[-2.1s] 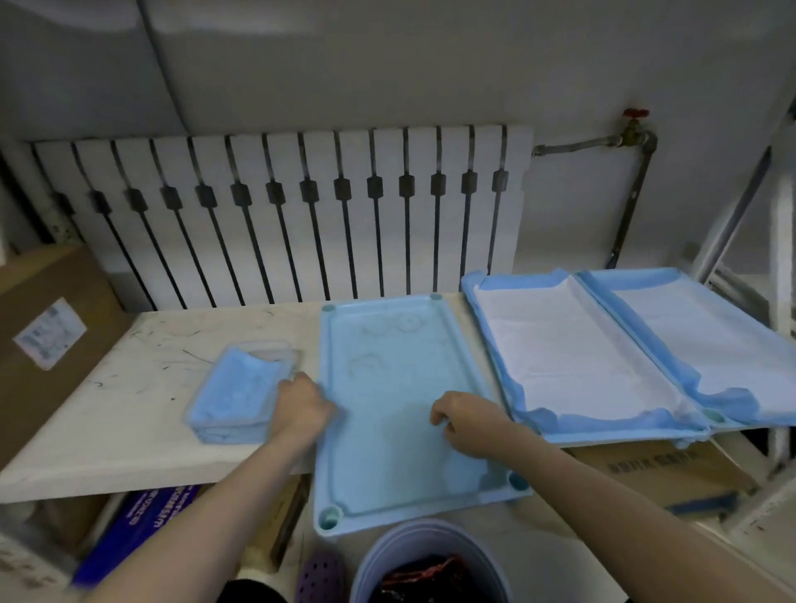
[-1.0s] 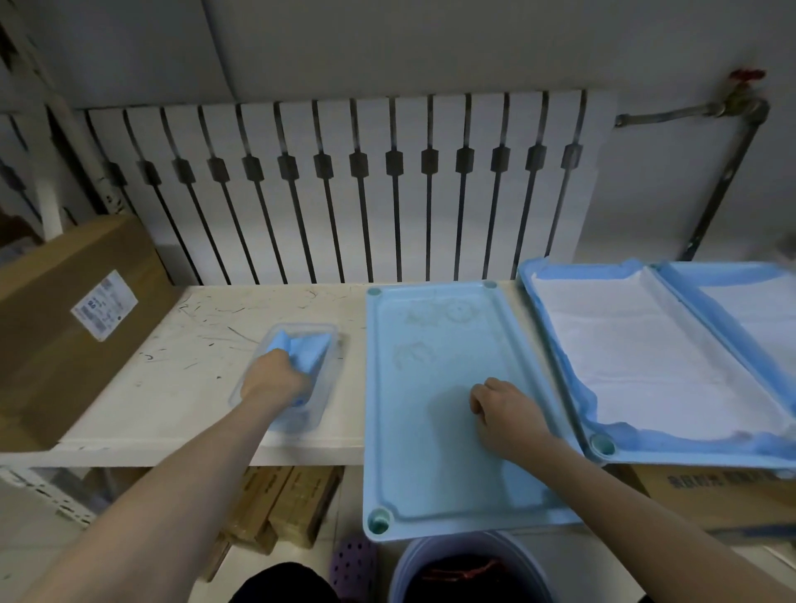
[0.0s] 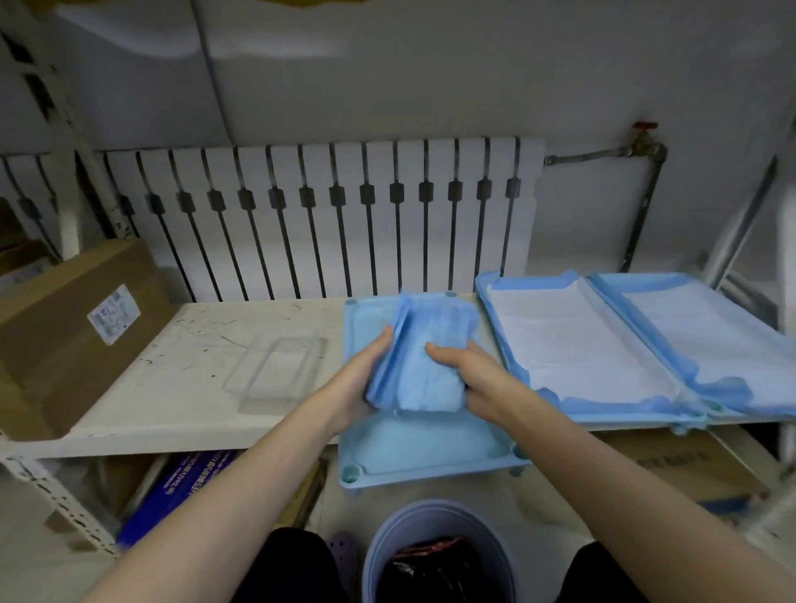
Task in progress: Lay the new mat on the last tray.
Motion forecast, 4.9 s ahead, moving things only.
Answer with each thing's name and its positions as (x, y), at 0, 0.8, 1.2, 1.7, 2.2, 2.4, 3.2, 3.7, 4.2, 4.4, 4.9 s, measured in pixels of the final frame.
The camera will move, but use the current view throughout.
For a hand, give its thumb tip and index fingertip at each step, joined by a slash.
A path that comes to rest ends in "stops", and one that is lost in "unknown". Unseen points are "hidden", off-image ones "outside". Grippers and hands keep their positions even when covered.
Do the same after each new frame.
blue and white absorbent mat: (420, 356) (411, 396) (418, 367) (428, 409) (434, 405) (447, 402) (440, 448) (416, 370) (426, 378) (426, 399) (389, 391)
left hand: (393, 334)/(415, 349) (392, 348)/(398, 348) (346, 303)/(362, 306) (335, 399)/(322, 380) (400, 389)/(399, 388) (427, 429)/(459, 425) (399, 441)/(395, 433) (323, 271)/(320, 262) (411, 371)/(422, 377) (413, 333)/(427, 357) (286, 342)/(302, 332)
right hand: (424, 346)/(421, 339) (418, 376)/(422, 369) (447, 339)/(436, 342) (487, 427)/(490, 441) (495, 397)/(474, 393) (524, 363)/(516, 326) (528, 412)/(530, 388) (516, 369)/(499, 370) (517, 355)/(511, 360) (459, 341)/(456, 340) (423, 400)/(423, 410)

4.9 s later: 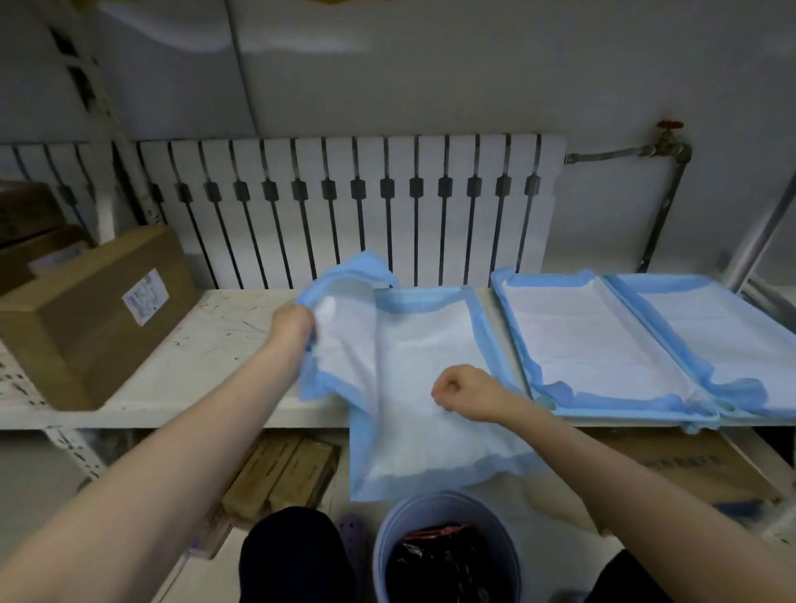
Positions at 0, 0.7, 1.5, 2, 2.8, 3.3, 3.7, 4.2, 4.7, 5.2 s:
blue and white absorbent mat: (404, 379) (361, 390) (364, 389) (367, 396) (415, 373) (469, 239) (451, 368) (446, 385) (456, 369) (446, 384)
left hand: (308, 330)/(323, 321) (340, 432)/(345, 434) (350, 424)/(346, 431) (338, 354)/(346, 368) (408, 339)/(386, 328) (331, 271)/(346, 248) (326, 393)/(332, 385) (327, 451)/(322, 441) (320, 356)/(329, 354) (308, 403)/(307, 401)
right hand: (437, 390)/(436, 399) (352, 440)/(384, 438) (385, 436)/(387, 448) (443, 411)/(453, 426) (498, 281)/(502, 273) (546, 239)/(542, 218) (562, 374)/(576, 378) (493, 387)/(504, 346) (576, 380)/(588, 371) (586, 386)/(581, 393)

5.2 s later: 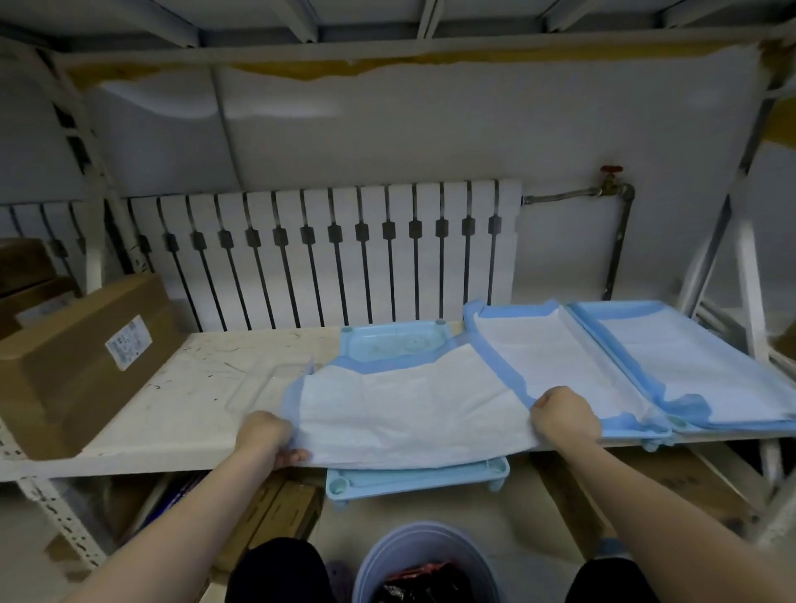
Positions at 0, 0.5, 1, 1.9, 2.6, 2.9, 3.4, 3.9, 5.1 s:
blue and white absorbent mat: (417, 410) (421, 385) (424, 409) (415, 445) (416, 462) (414, 459) (407, 449) (411, 432) (414, 418)
left hand: (284, 435)/(284, 432) (277, 392)/(280, 386) (281, 427)/(283, 427) (271, 481)/(267, 486) (362, 408)/(361, 389) (364, 403)/(362, 385) (332, 406)/(335, 404) (351, 357)/(352, 356) (355, 334)/(348, 323)
right hand: (547, 406)/(545, 413) (567, 359)/(569, 370) (570, 399)/(576, 412) (559, 442)/(563, 432) (438, 405)/(437, 388) (434, 400)/(435, 393) (444, 384)/(449, 388) (460, 343)/(458, 334) (397, 347)/(415, 345)

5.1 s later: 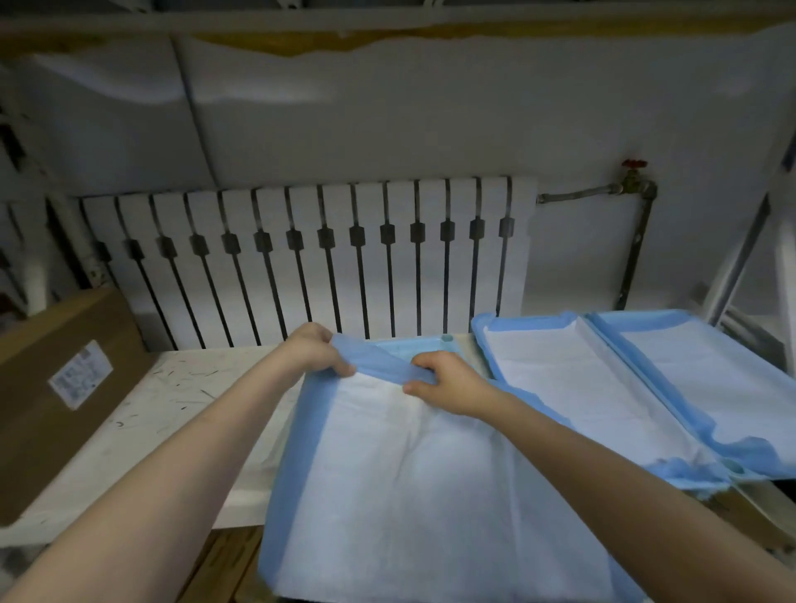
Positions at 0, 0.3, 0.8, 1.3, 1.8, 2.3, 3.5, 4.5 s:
blue and white absorbent mat: (429, 479) (436, 493) (434, 505) (425, 506) (423, 507) (463, 457) (417, 497) (416, 538)
left hand: (353, 371)/(343, 357) (375, 370)/(364, 348) (359, 362)/(358, 369) (360, 362)/(359, 364) (371, 351)/(363, 371) (317, 417)/(314, 408) (369, 344)/(355, 324) (386, 369)/(382, 334)
right hand: (404, 385)/(427, 385) (411, 382)/(422, 380) (410, 360)/(405, 360) (386, 360)/(386, 361) (389, 355)/(389, 357) (454, 282)/(465, 299) (469, 345)/(466, 322) (398, 389)/(383, 346)

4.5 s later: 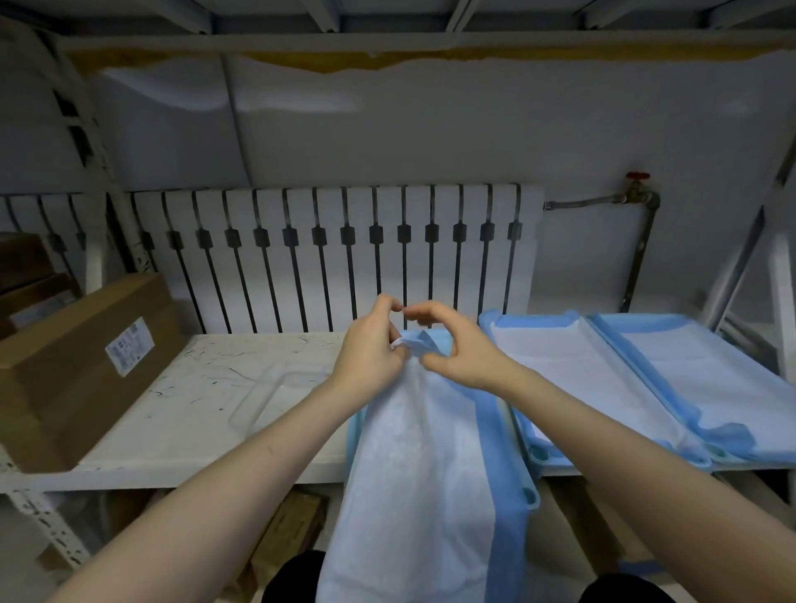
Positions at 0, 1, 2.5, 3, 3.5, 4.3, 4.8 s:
blue and white absorbent mat: (425, 479) (431, 479) (432, 478) (409, 451) (390, 421) (357, 365) (400, 383)
left hand: (404, 342)/(401, 312) (400, 353)/(397, 327) (397, 354)/(392, 326) (377, 339)/(376, 341) (373, 309)/(339, 264) (357, 245)/(374, 238) (327, 258)/(347, 267)
right hand: (414, 357)/(402, 321) (420, 343)/(418, 345) (413, 337)/(410, 334) (443, 357)/(468, 360) (432, 308)/(428, 322) (482, 210)/(468, 200) (457, 290)/(453, 297)

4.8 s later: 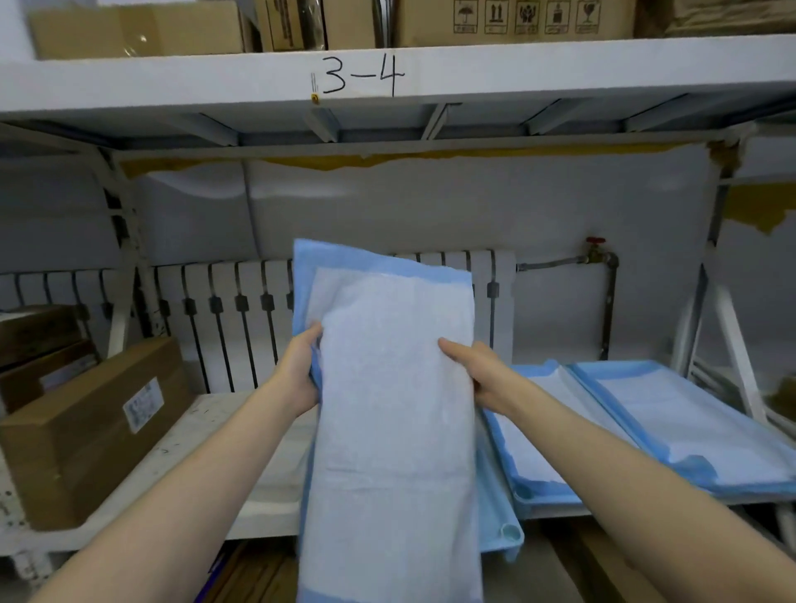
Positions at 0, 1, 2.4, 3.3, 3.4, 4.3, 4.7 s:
blue and white absorbent mat: (389, 423) (415, 422) (415, 466) (417, 446) (415, 438) (419, 471) (412, 474)
left hand: (328, 319)/(344, 326) (318, 339)/(320, 356) (355, 411)/(342, 399) (343, 464)/(341, 469) (341, 468)/(338, 467) (413, 413)/(400, 403) (408, 420)/(394, 410)
right hand: (434, 341)/(433, 349) (481, 318)/(486, 329) (458, 401)/(467, 387) (500, 458)/(490, 452) (506, 458)/(494, 454) (431, 415)/(437, 394) (422, 412)/(422, 403)

